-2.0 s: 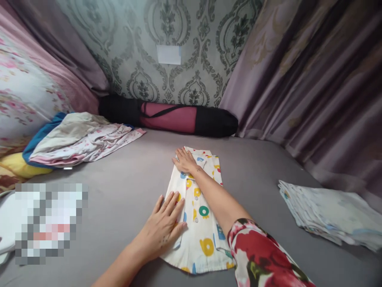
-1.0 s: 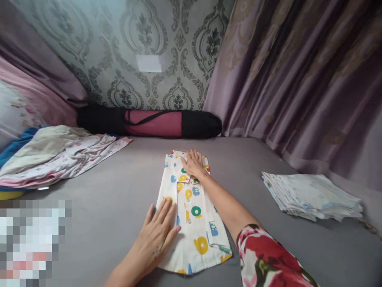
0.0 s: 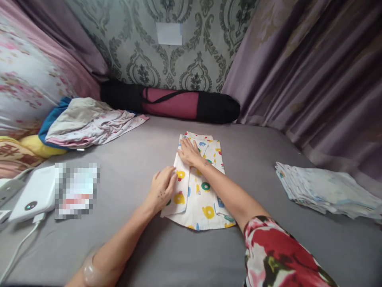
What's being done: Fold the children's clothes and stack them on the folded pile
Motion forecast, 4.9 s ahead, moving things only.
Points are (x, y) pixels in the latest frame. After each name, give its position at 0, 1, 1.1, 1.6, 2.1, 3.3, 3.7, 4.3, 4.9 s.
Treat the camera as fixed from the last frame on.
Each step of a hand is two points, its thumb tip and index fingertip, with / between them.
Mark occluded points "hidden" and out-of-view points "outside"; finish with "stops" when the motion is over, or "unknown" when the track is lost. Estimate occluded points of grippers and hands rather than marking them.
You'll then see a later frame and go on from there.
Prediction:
white child's shirt with colorful letter print: (198, 182) (199, 180) (200, 181) (199, 179) (200, 179) (201, 180) (201, 179) (201, 168) (201, 167)
left hand: (175, 176)/(178, 170) (166, 169)/(166, 165) (171, 173)/(172, 168) (189, 197)/(190, 182) (188, 197)/(189, 181) (166, 215)/(179, 210) (166, 207)/(177, 200) (176, 178)/(172, 181) (179, 183)/(183, 175)
right hand: (178, 149)/(181, 140) (152, 250)/(145, 222) (172, 234)/(160, 215) (206, 177)/(208, 165) (196, 167)/(196, 156) (226, 224)/(217, 213) (236, 217)/(221, 202) (227, 184)/(224, 181) (216, 195)/(206, 179)

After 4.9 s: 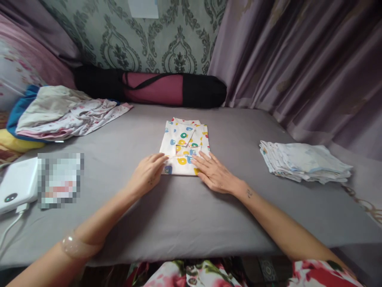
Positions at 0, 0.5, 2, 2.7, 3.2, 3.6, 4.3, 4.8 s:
left hand: (164, 165)/(169, 159) (167, 165)/(175, 161) (149, 155)/(152, 152) (172, 171)/(174, 158) (180, 169)/(182, 155) (178, 177)/(181, 161) (172, 169)/(175, 167) (156, 167)/(170, 160)
right hand: (200, 173)/(191, 160) (192, 175)/(180, 164) (169, 173)/(158, 162) (190, 172)/(180, 160) (190, 173)/(181, 161) (194, 172)/(189, 159) (211, 168)/(201, 158) (218, 169)/(202, 160)

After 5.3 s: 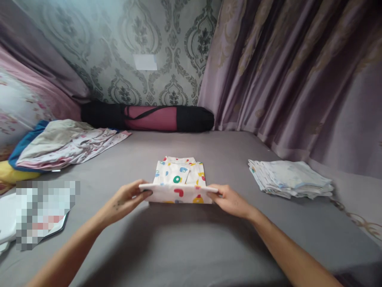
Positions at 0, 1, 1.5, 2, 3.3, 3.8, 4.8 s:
white child's shirt with colorful letter print: (179, 182) (181, 172) (180, 172) (180, 173) (177, 174) (180, 173) (180, 173)
left hand: (151, 193)/(152, 194) (161, 162)/(160, 164) (157, 161)/(155, 161) (176, 169)/(176, 161) (165, 170)/(164, 162) (157, 167)/(159, 161) (147, 162)/(152, 159)
right hand: (208, 194)/(199, 193) (201, 163)/(202, 165) (203, 164)/(204, 164) (178, 168)/(178, 160) (191, 167)/(195, 159) (170, 170)/(173, 162) (150, 168)/(155, 160)

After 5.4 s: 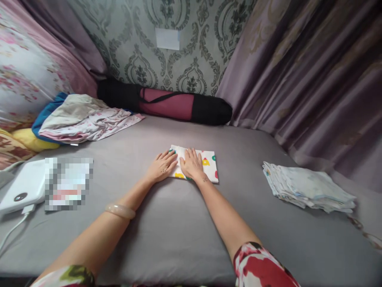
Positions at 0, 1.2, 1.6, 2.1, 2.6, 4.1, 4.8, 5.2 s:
white child's shirt with colorful letter print: (193, 164) (191, 165) (191, 165) (197, 161) (201, 147) (194, 164) (192, 163) (195, 164)
left hand: (176, 162)/(177, 155) (180, 150)/(177, 148) (180, 150)/(180, 148) (188, 142)/(190, 137) (181, 148)/(187, 147) (190, 156)/(189, 151) (176, 156)/(178, 151) (169, 152)/(172, 148)
right hand: (182, 157)/(186, 150) (207, 155)/(205, 153) (205, 156)/(203, 153) (217, 158)/(212, 154) (221, 155)/(210, 153) (199, 158)/(199, 150) (206, 159)/(209, 152) (184, 157)/(187, 149)

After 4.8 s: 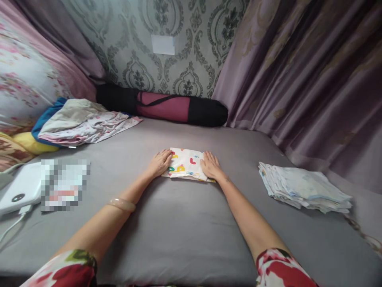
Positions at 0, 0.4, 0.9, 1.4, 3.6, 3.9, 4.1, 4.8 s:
white child's shirt with colorful letter print: (187, 164) (189, 165) (189, 164) (191, 164) (198, 165) (243, 164) (289, 172) (323, 181)
left hand: (171, 157)/(173, 153) (165, 153)/(168, 149) (163, 152)/(167, 149) (168, 154)/(170, 150) unknown
right hand: (202, 160)/(205, 153) (179, 158)/(183, 150) (169, 157)/(173, 149) (175, 155)/(177, 148) (217, 169)/(219, 169) (263, 170)/(262, 169) (309, 177)/(308, 177) (353, 184)/(343, 178)

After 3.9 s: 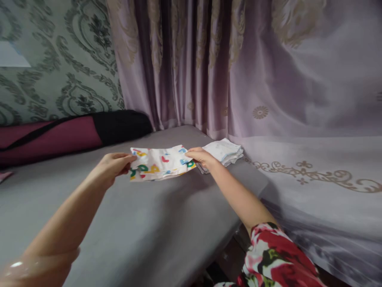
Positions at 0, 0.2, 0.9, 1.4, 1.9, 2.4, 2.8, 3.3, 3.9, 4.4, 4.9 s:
white child's shirt with colorful letter print: (161, 163) (194, 150) (223, 143) (221, 145) (219, 146) (220, 145) (221, 147) (221, 149) (179, 152) stops
right hand: (186, 156)/(185, 157) (213, 146)/(212, 146) (237, 137)/(233, 136) (236, 141)/(233, 140) (223, 138)/(222, 138) unknown

